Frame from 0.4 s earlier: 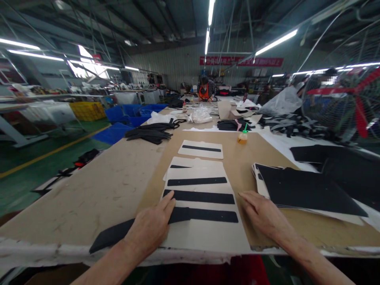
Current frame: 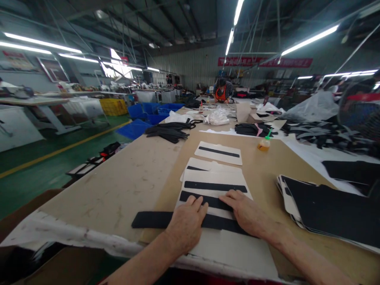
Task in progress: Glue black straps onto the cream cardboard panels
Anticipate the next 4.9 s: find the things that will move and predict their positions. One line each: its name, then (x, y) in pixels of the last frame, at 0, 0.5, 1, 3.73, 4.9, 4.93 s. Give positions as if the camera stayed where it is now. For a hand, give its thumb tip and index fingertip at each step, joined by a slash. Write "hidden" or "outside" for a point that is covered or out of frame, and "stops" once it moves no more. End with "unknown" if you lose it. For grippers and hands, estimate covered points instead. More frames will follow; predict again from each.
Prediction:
cream cardboard panel with black stripe: (217, 226) (217, 226) (217, 226) (328, 208) (313, 199) (313, 199)
cream cardboard panel with black stripe: (216, 186) (216, 186) (216, 186) (216, 186) (210, 246) (211, 246)
bundle of black straps: (175, 221) (177, 221) (178, 222) (155, 211) (177, 248) (179, 248)
black strap: (209, 202) (209, 202) (209, 202) (319, 189) (311, 187) (311, 187)
left hand: (201, 223)/(208, 205) (202, 226)/(207, 205) (203, 228)/(208, 206) (163, 204)/(174, 200) (205, 220)/(207, 230) (207, 220)/(209, 231)
right hand: (236, 207)/(219, 201) (226, 201)/(206, 198) (216, 178)/(215, 184) (352, 186)/(361, 182) unknown

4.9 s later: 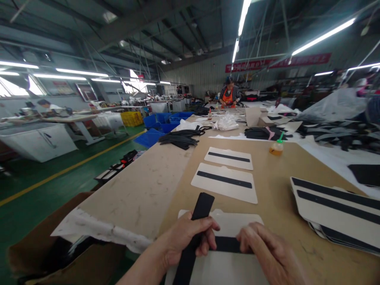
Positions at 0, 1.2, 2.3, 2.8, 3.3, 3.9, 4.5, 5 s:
cream cardboard panel with black stripe: (221, 247) (227, 240) stops
bundle of black straps: (191, 243) (211, 237) (215, 229) (162, 255) (167, 274) (163, 234) stops
black strap: hidden hidden (228, 237) hidden hidden (232, 217) (228, 223) (222, 214)
left hand: (216, 219)/(218, 230) (218, 214)/(229, 223) (232, 220)/(236, 225) (196, 256)/(190, 269) (179, 278)/(204, 245) (184, 226)/(192, 224) (183, 232)/(191, 223) (182, 231)/(190, 224)
right hand: (240, 224)/(238, 240) (238, 214)/(229, 195) (243, 214)/(240, 215) unknown

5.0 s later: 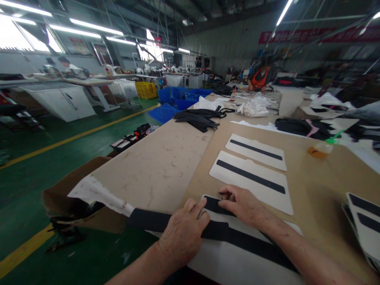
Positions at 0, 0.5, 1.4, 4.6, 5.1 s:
bundle of black straps: (178, 224) (174, 224) (172, 222) hidden (190, 177)
right hand: (222, 203)/(220, 196) (294, 230)/(286, 223) (291, 226)/(291, 221) outside (272, 198)/(275, 193)

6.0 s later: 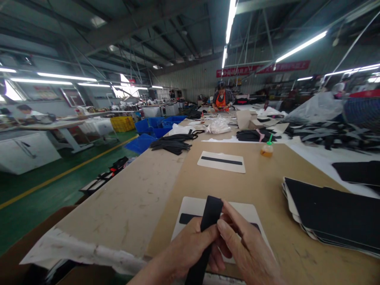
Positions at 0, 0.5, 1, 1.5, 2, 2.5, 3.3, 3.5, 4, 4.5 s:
bundle of black straps: (206, 236) (208, 232) (146, 253) (166, 226) (166, 227) (165, 228) (160, 227) (160, 226) (161, 226) (163, 220)
black strap: hidden (218, 243) (320, 231) (239, 211) (218, 207) (216, 206) (217, 207) (218, 206) (218, 206) (213, 205)
left hand: (227, 221)/(232, 241) (230, 228)/(236, 253) (181, 255)/(183, 257) (187, 225)/(193, 217) (185, 229)/(191, 220) (187, 228)/(189, 207) (185, 226)/(189, 206) (184, 227)/(189, 207) (184, 227)/(189, 207) (189, 216)/(200, 201)
right hand: (220, 224)/(221, 201) (245, 209)/(242, 213) (309, 179)/(302, 180) (208, 198)/(206, 197) (196, 203)/(193, 204) (196, 203)/(193, 205) (245, 207)/(249, 208) (247, 205)/(252, 207) (247, 205)/(250, 205) (238, 214)/(218, 203)

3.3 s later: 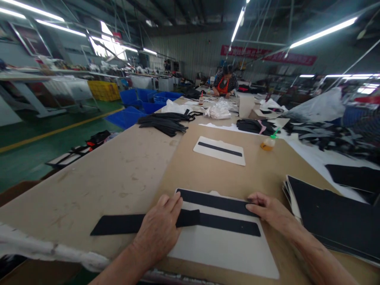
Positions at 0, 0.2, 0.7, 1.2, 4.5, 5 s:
bundle of black straps: (145, 223) (145, 223) (146, 222) (149, 216) hidden hidden
black strap: (215, 202) (214, 202) (214, 201) (318, 192) stops
left hand: (176, 222)/(182, 199) (175, 223)/(182, 200) (174, 224)/(181, 200) (182, 212)/(196, 195) unknown
right hand: (247, 206)/(249, 206) (248, 203)/(252, 205) (247, 203)/(249, 203) (238, 212)/(215, 197) unknown

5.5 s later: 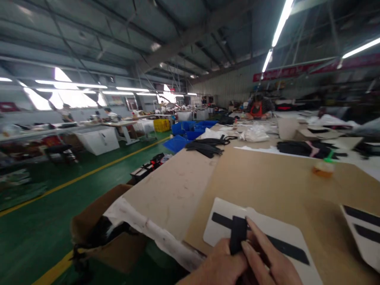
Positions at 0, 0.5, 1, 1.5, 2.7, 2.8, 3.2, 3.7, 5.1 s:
bundle of black straps: (237, 241) (242, 260) (237, 252) (189, 233) (197, 223) (197, 223) (195, 221) (193, 220) (194, 218)
black strap: hidden (249, 248) (257, 256) (328, 251) (253, 216) stops
left hand: (260, 256)/(268, 271) (264, 248)/(270, 274) (259, 253)/(260, 261) (215, 240)/(224, 243) (218, 227)/(224, 218) (219, 227)/(225, 218) (218, 227)/(225, 219) (216, 225)/(223, 218) (227, 216)/(228, 209)
right hand: (248, 252)/(244, 223) (265, 239)/(261, 240) (277, 262)/(269, 238) (299, 215)/(295, 221) (234, 205)/(232, 209) (234, 205)/(232, 209) (277, 224)/(266, 211) (300, 232)/(301, 233) (310, 246)/(283, 228)

